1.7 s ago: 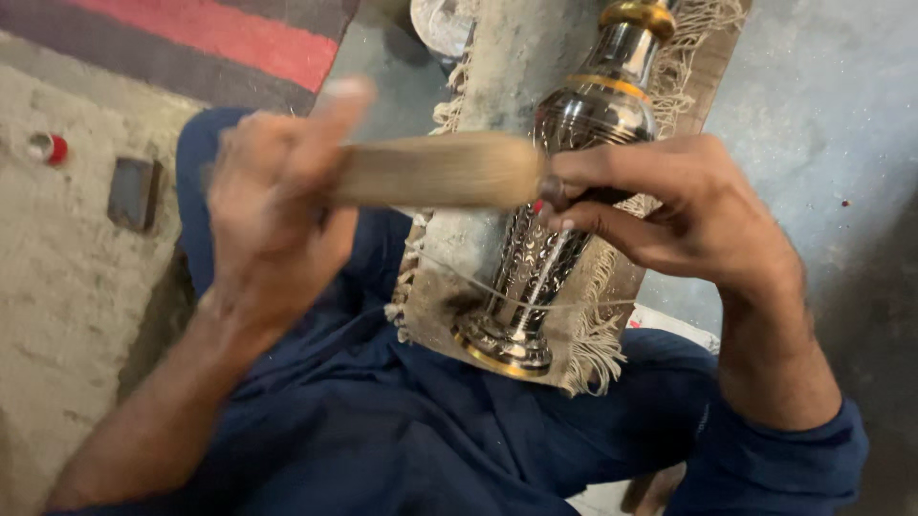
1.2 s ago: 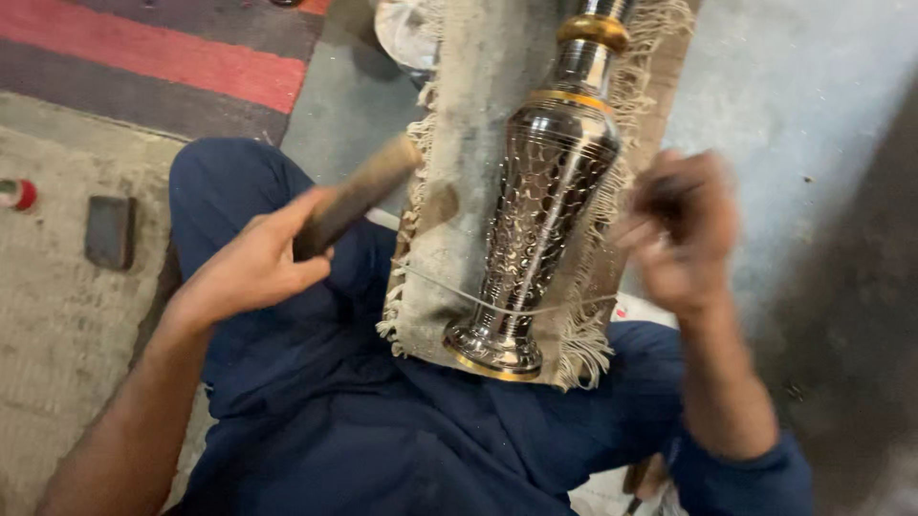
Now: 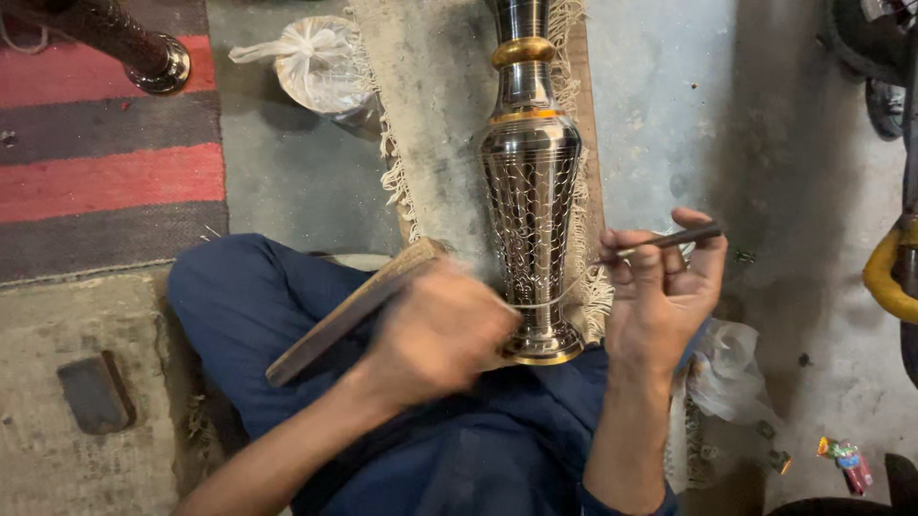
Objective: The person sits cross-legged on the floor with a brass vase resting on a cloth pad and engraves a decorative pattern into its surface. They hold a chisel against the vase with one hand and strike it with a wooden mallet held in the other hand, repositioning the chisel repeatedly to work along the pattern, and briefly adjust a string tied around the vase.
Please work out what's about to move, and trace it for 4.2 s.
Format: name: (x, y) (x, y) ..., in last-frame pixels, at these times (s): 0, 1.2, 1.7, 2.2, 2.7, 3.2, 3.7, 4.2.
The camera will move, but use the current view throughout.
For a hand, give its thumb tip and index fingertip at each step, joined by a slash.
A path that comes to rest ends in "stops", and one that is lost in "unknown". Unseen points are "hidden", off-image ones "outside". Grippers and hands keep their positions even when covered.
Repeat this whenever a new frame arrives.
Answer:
wooden mallet stick: (356, 311) (551, 126) (457, 97) (503, 108) (481, 111) (565, 104) (469, 107) (428, 120)
dark metal chisel: (664, 241) (594, 202) (602, 189) (596, 196) (590, 197) (589, 198) (583, 196) (608, 181)
left hand: (490, 331)/(499, 322) (470, 70)/(540, 51) (412, 75)/(494, 36) (457, 80)/(528, 52) (448, 94)/(508, 73) (429, 88)/(503, 72) (404, 84)/(467, 76) (442, 190)/(430, 106)
right hand: (649, 248)/(680, 221) (565, 202)/(606, 184) (576, 194)/(619, 172) (572, 194)/(611, 185) (569, 197)/(615, 170) (565, 201)/(598, 184) (558, 203)/(592, 185) (581, 186)/(612, 166)

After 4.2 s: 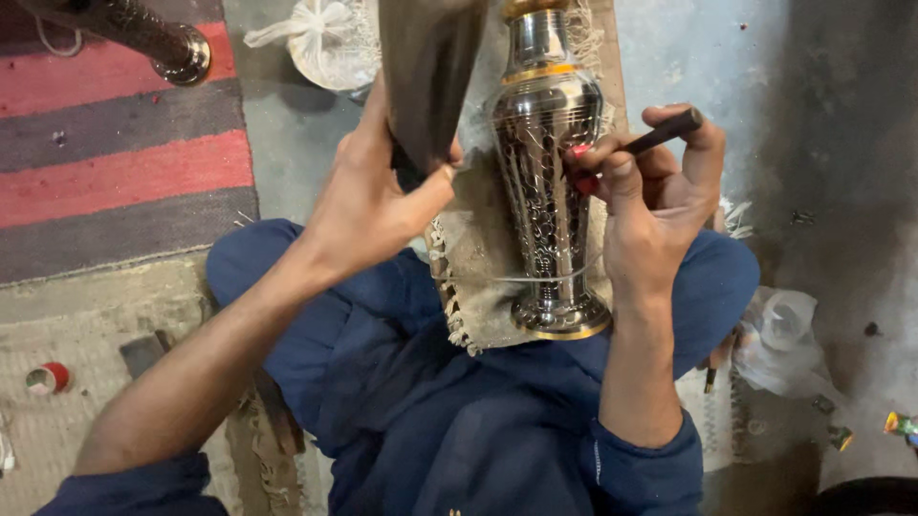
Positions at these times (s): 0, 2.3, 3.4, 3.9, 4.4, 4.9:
wooden mallet stick: (427, 79) (561, 22) (464, 27) (451, 90) (526, 94) (506, 83)
dark metal chisel: (648, 140) (615, 133) (652, 123) (620, 162) (621, 157) (621, 152)
left hand: (452, 162)/(432, 63) (397, 10)/(440, 9) (396, 84)/outside (431, 174)/(424, 94) (423, 59)/(490, 24) unknown
right hand: (616, 149)/(653, 123) (587, 141)/(627, 120) (620, 140)/(659, 110) (591, 159)/(642, 143) (587, 165)/(636, 137) (590, 150)/(644, 136)

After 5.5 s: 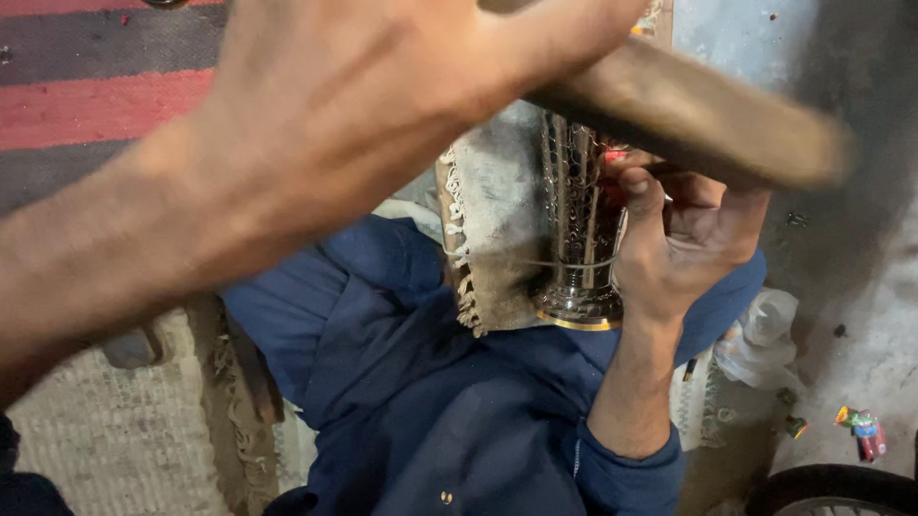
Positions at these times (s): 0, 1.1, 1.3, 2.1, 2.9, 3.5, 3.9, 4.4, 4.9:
wooden mallet stick: (552, 72) (616, 35) (589, 47) (504, 83) (500, 97) (459, 117) (458, 113) (544, 91) (525, 106)
dark metal chisel: hidden (670, 160) (668, 160) (651, 157) (672, 164) (659, 175) (660, 173) (659, 176) (648, 177)
left hand: (480, 48)/outside (469, 31)/outside unknown
right hand: (648, 162)/(733, 138) (641, 160)/(708, 141) (638, 156)/(694, 144) (628, 167)/(668, 131) (642, 166)/(688, 148) (640, 171)/(686, 157) (639, 173)/(682, 162) (636, 176)/(677, 158) (629, 182)/(670, 154)

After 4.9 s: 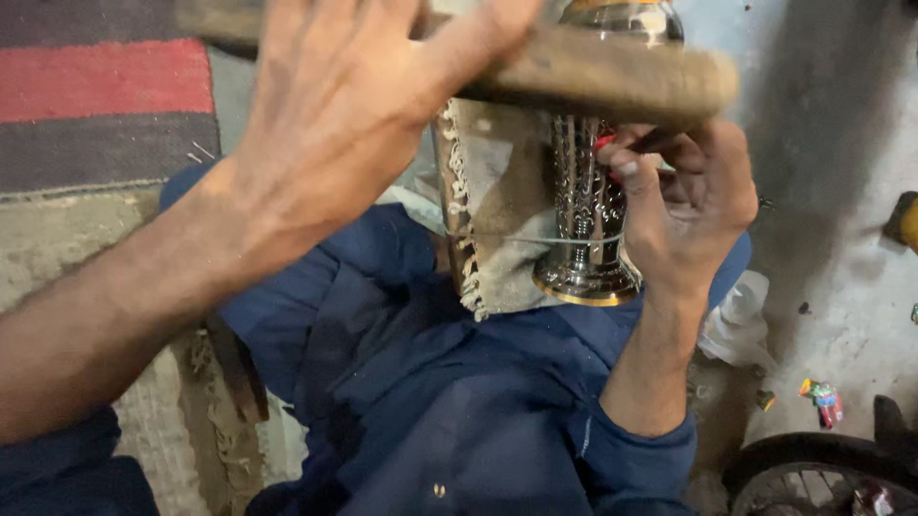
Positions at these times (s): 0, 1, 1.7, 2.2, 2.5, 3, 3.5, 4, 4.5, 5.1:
wooden mallet stick: (542, 55) (506, 86) (475, 76) (535, 59) (462, 83) (543, 55) (454, 87) (405, 114) (470, 102) (472, 92)
dark metal chisel: (648, 142) (656, 136) (651, 146) (654, 147) (646, 149) (650, 147) (645, 145) (626, 138) (651, 149) (643, 150)
right hand: (630, 147)/(671, 117) (632, 150)/(668, 120) (638, 148)/(667, 129) (634, 151)/(662, 121) (639, 152)/(663, 117) (634, 160)/(666, 125) (629, 154)/(655, 116) (622, 154)/(632, 114) (636, 155)/(668, 123) (619, 156)/(653, 125)

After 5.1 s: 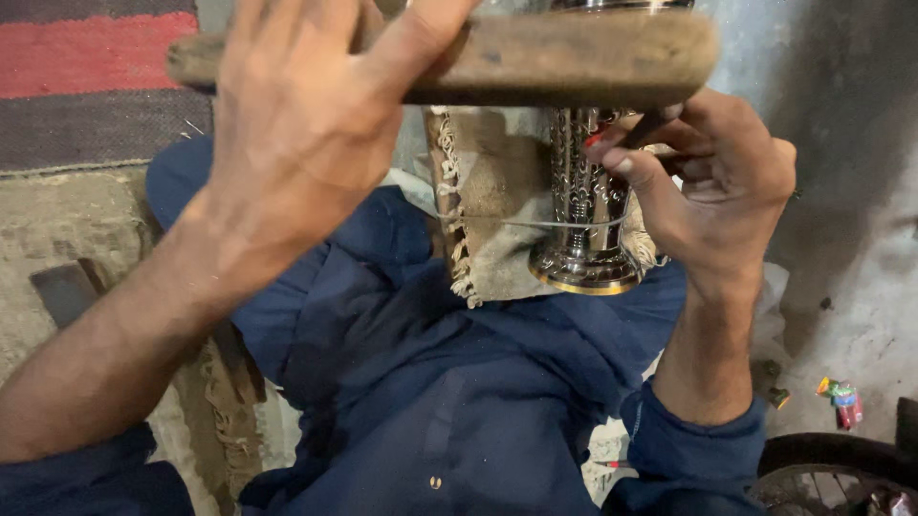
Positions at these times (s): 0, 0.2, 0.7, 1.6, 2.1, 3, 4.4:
wooden mallet stick: (445, 60) (437, 56) (457, 24) (449, 50) (415, 25) (363, 75) (478, 63)
dark metal chisel: (643, 129) (643, 129) (638, 132) (623, 135) (614, 134) (622, 130) (604, 127)
left hand: (391, 106)/(428, 18) (385, 95)/(433, 10) (378, 80)/(424, 9) (380, 62)/outside (401, 111)/outside (420, 187)/(406, 95) (383, 143)/(463, 26)
right hand: (617, 136)/(654, 99) (622, 137)/(657, 97) (620, 134)/(651, 101) (611, 143)/(630, 108) (594, 147)/(616, 107) (609, 148)/(621, 101) (594, 149)/(599, 98)

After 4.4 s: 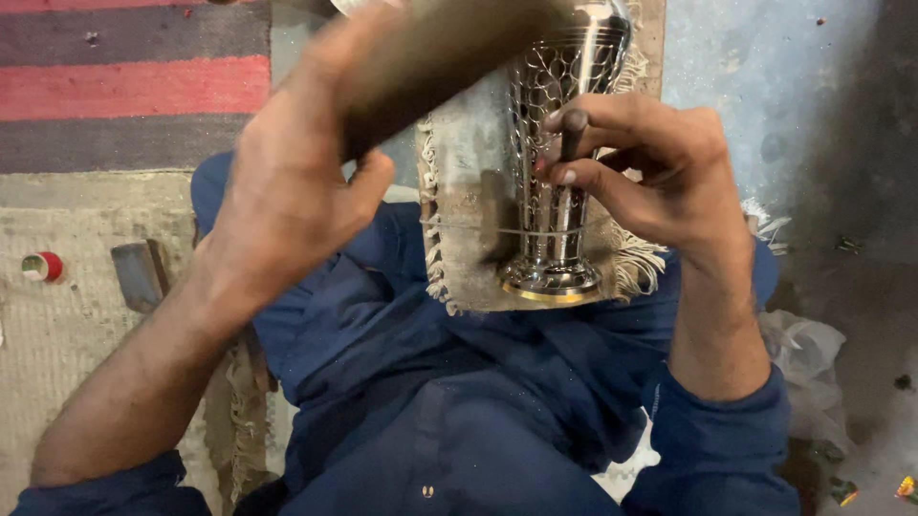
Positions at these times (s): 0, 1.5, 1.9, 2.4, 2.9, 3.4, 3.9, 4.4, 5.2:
wooden mallet stick: (416, 72) (316, 90) (381, 123) (359, 179) (352, 219) (352, 219) (372, 159) (393, 41) (376, 47)
dark metal chisel: (569, 143) (564, 141) (546, 162) (769, 112) (712, 169) (628, 142) (608, 140) stops
left hand: (364, 147)/(401, 42) (408, 169)/(387, 70) (360, 147)/(354, 69) (348, 230)/(352, 162) (602, 324)/(626, 311) (518, 275)/(522, 253) (374, 228)/(371, 168) (375, 81)/outside (363, 43)/outside
right hand: (563, 164)/(561, 115) (560, 173)/(560, 118) (557, 181)/(546, 139) (734, 122)/(784, 81) (690, 177)/(732, 139) (610, 154)/(644, 105) (591, 150)/(617, 111) (590, 152)/(624, 113) (592, 155)/(630, 115)

